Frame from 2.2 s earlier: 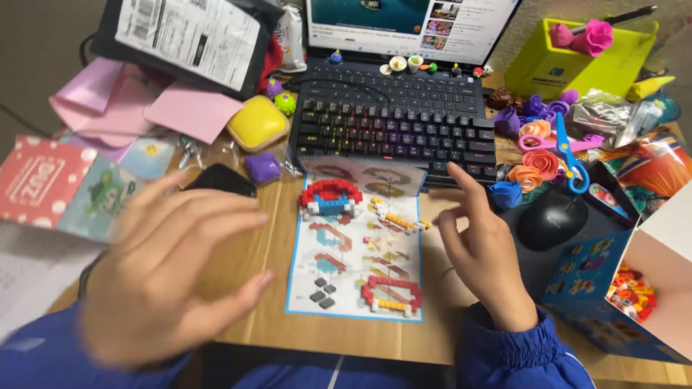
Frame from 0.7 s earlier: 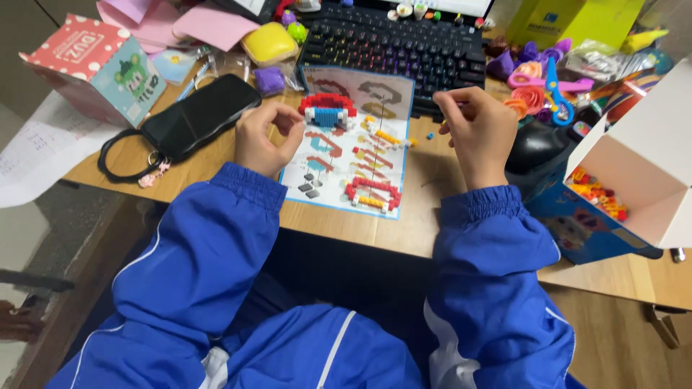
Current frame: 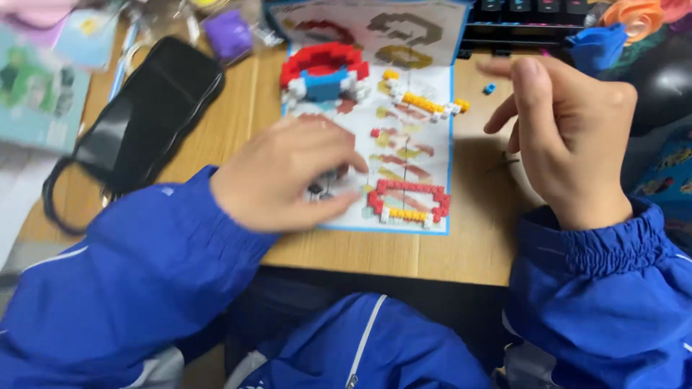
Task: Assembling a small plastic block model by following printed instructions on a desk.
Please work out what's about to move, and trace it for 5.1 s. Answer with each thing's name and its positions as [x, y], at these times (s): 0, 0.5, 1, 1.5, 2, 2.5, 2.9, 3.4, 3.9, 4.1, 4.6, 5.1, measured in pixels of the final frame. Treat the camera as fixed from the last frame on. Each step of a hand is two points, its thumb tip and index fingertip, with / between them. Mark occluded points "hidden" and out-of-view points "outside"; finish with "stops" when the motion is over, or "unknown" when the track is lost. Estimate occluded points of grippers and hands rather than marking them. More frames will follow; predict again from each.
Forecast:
red block ring with yellow and white bar: [409, 203] [409, 203] [409, 203] [409, 203] [409, 203] [382, 232] [381, 232] [383, 240] stops
small red brick: [375, 133] [375, 133] [375, 133] [375, 133] [389, 179] [403, 225] [409, 207] [409, 206] [405, 211] stops
left hand: [356, 191]/[358, 170] [371, 245]/[387, 183] [374, 238]/[378, 192] [365, 230]/[353, 206] [371, 254]/[381, 220] [358, 242]/[368, 221] [396, 263]/[386, 228] [362, 280]/[396, 235] stops
right hand: [530, 55]/[489, 64] [554, 68]/[525, 84] [554, 115]/[563, 109] [518, 162]/[532, 135] [378, 156]/[391, 157] [405, 235]/[407, 224] [412, 217]/[410, 200] [415, 213]/[411, 199] [412, 217]/[409, 205] [410, 217]/[406, 206] stops

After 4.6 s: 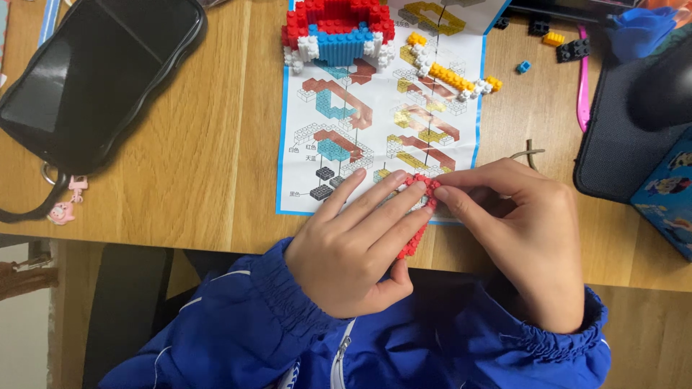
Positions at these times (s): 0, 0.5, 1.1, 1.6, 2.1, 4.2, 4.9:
red block ring with yellow and white bar: [413, 215] [413, 217] [415, 217] [415, 216] [415, 218] [413, 205] [431, 211]
left hand: [393, 256]/[430, 209] [394, 256]/[429, 209] [396, 253]/[428, 211] [399, 255]/[433, 206] [397, 257]/[430, 211] [437, 245]/[410, 169] [457, 231]/[405, 187]
right hand: [440, 193]/[441, 180] [445, 189]/[441, 185] [447, 190]/[441, 188] [455, 185]/[452, 193] [441, 185]/[445, 199] outside [451, 191]/[441, 173]

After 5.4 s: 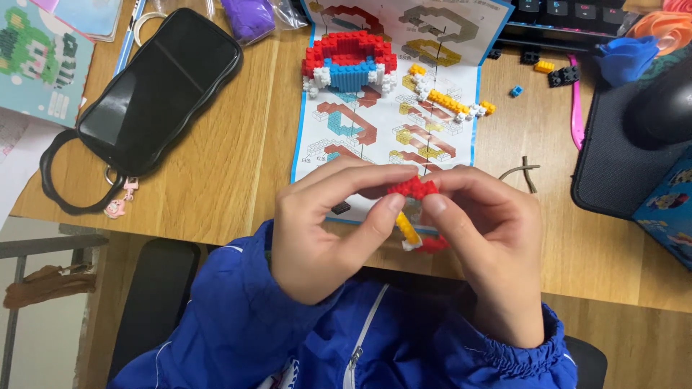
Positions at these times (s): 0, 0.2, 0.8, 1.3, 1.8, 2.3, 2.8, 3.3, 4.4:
red block ring with yellow and white bar: [419, 213] [415, 215] [415, 208] [412, 195] [414, 181] [430, 215] [441, 218] [440, 218] [443, 213]
left hand: [400, 198]/[411, 169] [398, 192]/[410, 171] [399, 191]/[411, 174] [401, 189]/[402, 175] [353, 177]/[358, 150] [358, 199]/[360, 168] [356, 198]/[367, 186] stops
right hand: [428, 198]/[422, 194] [425, 201]/[417, 192] [425, 198]/[417, 187] [412, 186]/[415, 172] [430, 167]/[425, 136] [422, 236]/[429, 194] [433, 234]/[440, 195] [431, 235]/[440, 198] [434, 231]/[452, 182]

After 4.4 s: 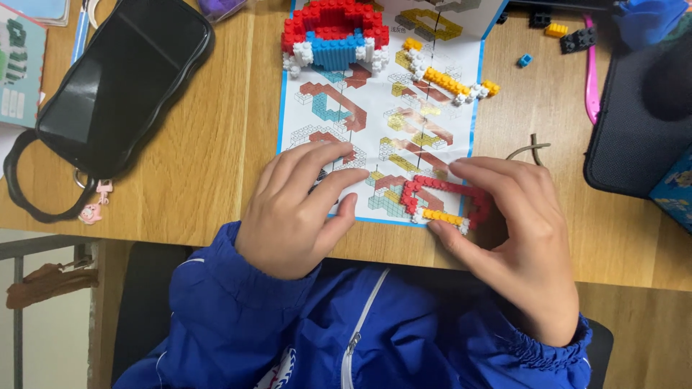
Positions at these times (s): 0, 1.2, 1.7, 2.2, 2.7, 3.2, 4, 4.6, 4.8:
red block ring with yellow and white bar: [444, 203] [431, 205] [389, 172] [385, 173] [373, 180] [374, 183] [370, 182] stops
small yellow brick: [556, 30] [556, 30] [556, 30] [553, 30] [535, 117] [445, 172] [414, 184] stops
left hand: [348, 193]/[362, 174] [355, 195]/[358, 175] [394, 257]/[398, 169] [396, 265]/[406, 175] [372, 210]/[379, 170] [363, 199]/[378, 163] [369, 194]/[393, 181] [363, 195]/[394, 182] [364, 198]/[393, 184]
right hand: [435, 222]/[453, 169] [440, 236]/[472, 193] [496, 160]/[513, 115] [562, 41]/[575, 35] [543, 128]/[544, 133] [448, 181]/[445, 162] [422, 190]/[417, 176] [420, 187]/[416, 178] [417, 186]/[413, 178]

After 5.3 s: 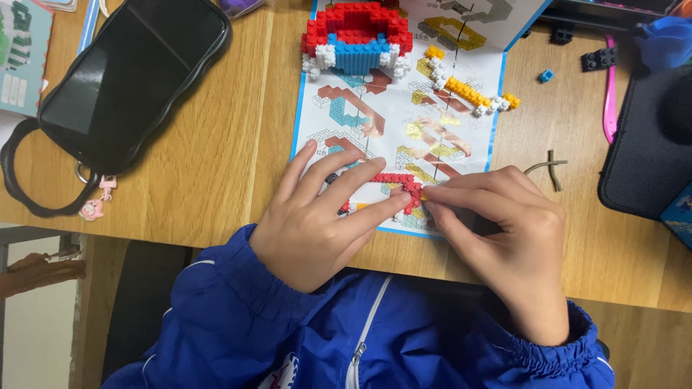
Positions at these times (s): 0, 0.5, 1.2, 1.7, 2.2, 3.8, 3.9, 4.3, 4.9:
red block ring with yellow and white bar: [381, 193] [381, 194] [380, 196] [386, 198] [407, 201] [468, 208] [466, 209] [450, 200] [441, 191]
small yellow brick: [424, 196] [424, 196] [430, 201] [434, 204] [459, 213] [537, 229] [534, 231] hidden hidden
small yellow brick: hidden hidden hidden hidden hidden outside [515, 238] [463, 217] [390, 188]
left hand: [376, 205]/[407, 198] [378, 209]/[407, 198] [384, 208]/[407, 200] [378, 212]/[387, 181] [395, 216]/[412, 182] [452, 222]/[468, 203] [452, 233]/[468, 217] [425, 228]/[445, 219] [382, 187]/[385, 180]
right hand: [431, 200]/[428, 191] [433, 200]/[429, 194] [444, 214]/[425, 196] unknown

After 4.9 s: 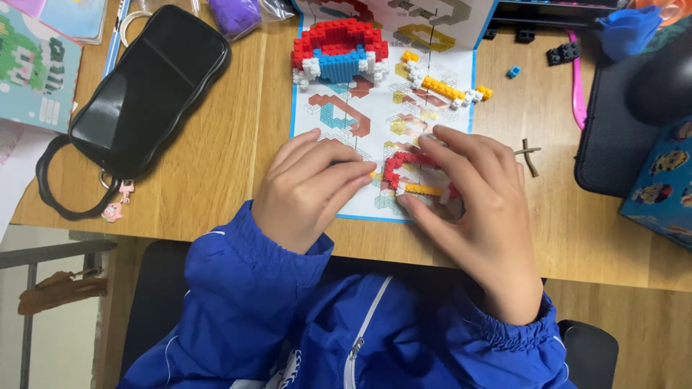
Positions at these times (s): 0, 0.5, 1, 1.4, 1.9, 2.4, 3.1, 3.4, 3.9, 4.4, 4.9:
left hand: [368, 175]/[370, 168] [374, 174]/[379, 167] [372, 176]/[380, 165] [375, 176]/[378, 166] [371, 176]/[378, 170] [371, 175]/[375, 172] [368, 174]/[376, 173] [368, 171]/[377, 175] [369, 171]/[378, 172] [372, 172]/[381, 176] [373, 179]/[386, 161]
right hand: [405, 196]/[422, 144] [409, 200]/[429, 135] [412, 196]/[442, 128] [414, 201]/[447, 137] [410, 202]/[429, 150] [410, 202]/[426, 155] [409, 201]/[423, 159] [410, 202]/[422, 160] [409, 200]/[422, 159] [410, 202]/[421, 161] [431, 198]/[452, 147]

